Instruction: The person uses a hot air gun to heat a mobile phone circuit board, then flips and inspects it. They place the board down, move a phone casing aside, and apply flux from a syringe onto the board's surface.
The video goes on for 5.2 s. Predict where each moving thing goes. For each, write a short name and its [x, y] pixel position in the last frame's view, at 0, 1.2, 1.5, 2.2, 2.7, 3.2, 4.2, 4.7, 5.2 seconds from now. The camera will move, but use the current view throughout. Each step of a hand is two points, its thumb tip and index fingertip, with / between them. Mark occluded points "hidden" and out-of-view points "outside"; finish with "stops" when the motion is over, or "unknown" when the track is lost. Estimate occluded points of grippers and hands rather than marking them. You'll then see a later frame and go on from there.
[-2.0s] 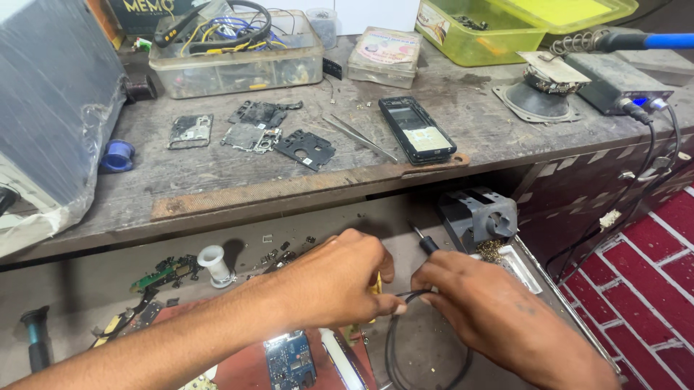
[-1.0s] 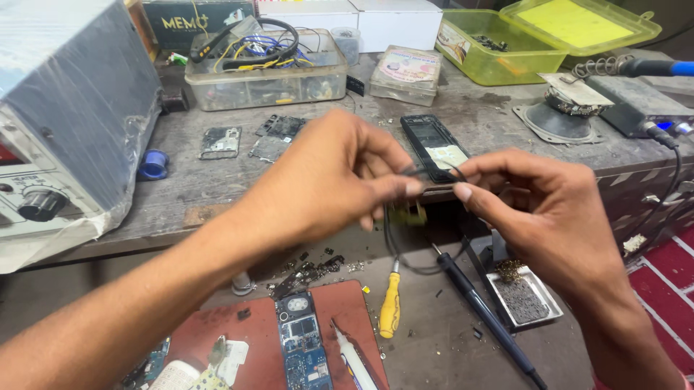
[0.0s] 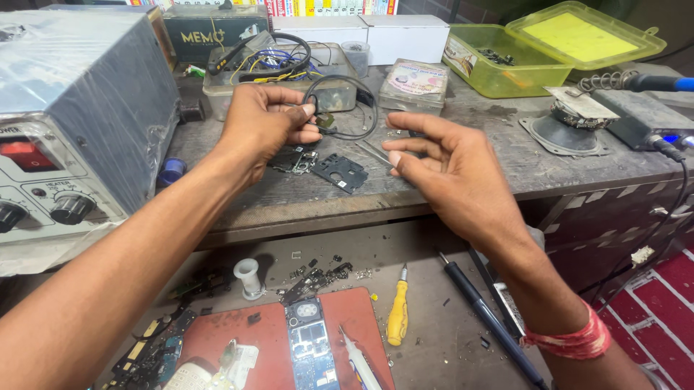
black looped cable: [340, 108] [330, 117] stops
blue phone circuit board: [310, 344] [310, 344] [310, 344] [310, 344] [310, 344] [313, 351] [320, 327] [309, 292] [323, 282]
left hand: [308, 108]/[308, 102] [330, 245]/[336, 223] [279, 301]/[285, 263] outside/[309, 278] outside/[312, 283] outside/[302, 289] outside/[311, 263] [320, 365]/[301, 231] [304, 297]/[292, 204]
right hand: [396, 159]/[389, 120] [370, 266]/[361, 224] [370, 295]/[362, 250] [359, 332]/[347, 287] [423, 234]/[434, 224] [447, 208]/[454, 185] [392, 295]/[385, 272] [370, 330]/[351, 328] [383, 321]/[371, 323]

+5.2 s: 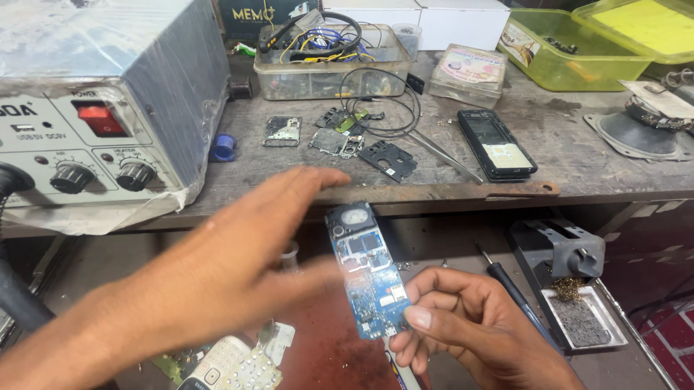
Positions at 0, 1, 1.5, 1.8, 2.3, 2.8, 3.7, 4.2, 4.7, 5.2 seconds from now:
blue phone circuit board: [368, 271] [363, 272] [354, 252] [353, 239] [347, 236] [351, 212] [352, 187] stops
left hand: [345, 283]/[336, 189] [302, 206]/[311, 164] [297, 195]/[306, 142] [296, 197]/[307, 141] [299, 190]/[307, 135] [302, 197]/[311, 142] [309, 208]/[316, 148] [308, 212]/[315, 154] [307, 207]/[314, 157] [292, 205]/[297, 152]
right hand: [420, 316]/[405, 316] [416, 313]/[403, 314] [402, 290]/[389, 295] [395, 270]/[382, 274] [389, 268]/[378, 274] [387, 248]/[376, 251] [395, 220]/[382, 223] [402, 225]/[387, 229] [402, 225]/[387, 229] [396, 227]/[383, 229]

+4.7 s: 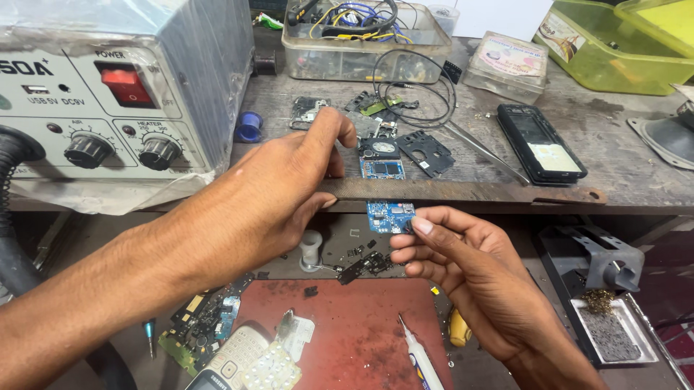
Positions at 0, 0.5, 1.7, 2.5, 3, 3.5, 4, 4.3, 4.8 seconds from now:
rusty flat metal file: [450, 192] [442, 188] [432, 190] stops
left hand: [332, 197]/[344, 144] [316, 193]/[327, 138] [315, 217]/[325, 178] [305, 210]/[330, 194] [309, 213]/[334, 175] [310, 214]/[332, 178] [312, 208]/[334, 174] [314, 204]/[335, 147] [311, 204]/[328, 134]
right hand: [427, 222]/[409, 225] [421, 224]/[405, 224] [457, 228]/[427, 225] [428, 224]/[412, 228] [426, 225]/[412, 227] [427, 226]/[414, 228] [427, 224]/[410, 230] [430, 219]/[412, 226] [425, 214]/[406, 218]

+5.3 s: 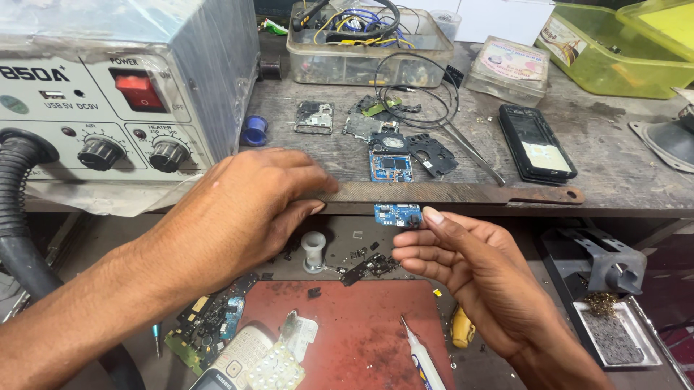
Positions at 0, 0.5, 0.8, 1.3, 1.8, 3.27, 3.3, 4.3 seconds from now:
black plastic phone frame piece: [432, 155] [432, 155] [432, 155] [432, 155] [439, 144] stops
left hand: [317, 210]/[331, 187] [341, 176]/[346, 132] [358, 168]/[361, 110] [396, 172]/[419, 126] [408, 178]/[428, 118] [289, 310]/[302, 250] [301, 313]/[310, 255] [426, 378]/[433, 363]
right hand: [438, 215]/[411, 230] [442, 219]/[413, 223] [442, 223]/[413, 215] [458, 239]/[436, 219] [462, 237]/[439, 220] [362, 283]/[359, 266] [369, 280]/[366, 263] [456, 360]/[463, 358]

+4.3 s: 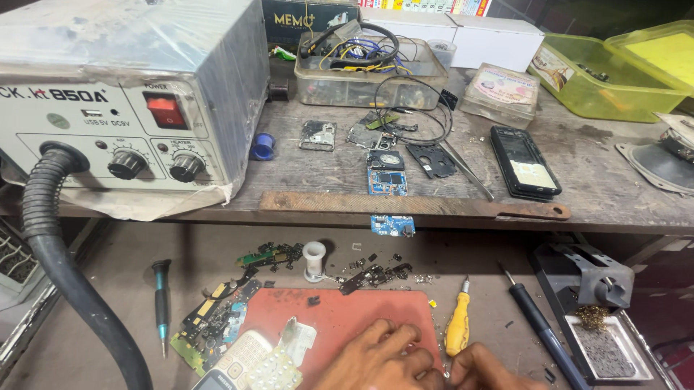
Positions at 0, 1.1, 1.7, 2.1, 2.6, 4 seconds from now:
flux syringe: hidden [506, 308] [507, 303] [508, 300] [505, 301] [491, 292]
left hand: outside/[431, 378] [392, 270]/[391, 237] [402, 250]/[393, 230] [400, 252]/[398, 232] [403, 253]/[405, 228] [405, 252]/[409, 235]
right hand: [456, 378]/[463, 376] [504, 311]/[483, 296] [506, 309]/[482, 291] [505, 304]/[482, 287] [497, 305]/[475, 289] [485, 301]/[462, 282]

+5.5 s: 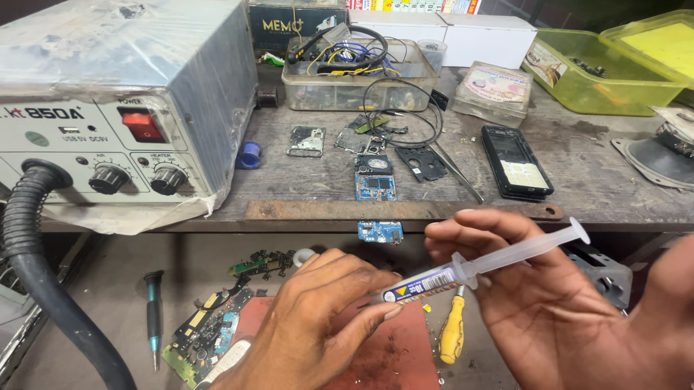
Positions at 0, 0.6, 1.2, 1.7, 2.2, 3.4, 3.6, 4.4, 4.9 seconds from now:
flux syringe: [472, 268] [483, 239] [479, 238] [535, 206] [530, 210] [514, 215] stops
left hand: [390, 316]/[393, 279] [400, 279]/[398, 248] [400, 282]/[398, 249] [364, 261]/[356, 234] [359, 250]/[363, 235] [351, 244]/[356, 232] stops
right hand: [689, 244]/[470, 228] [652, 201]/[501, 204] [626, 191]/[460, 198] [691, 184]/[557, 216] [687, 196]/[560, 242] [673, 190]/[545, 237] stops

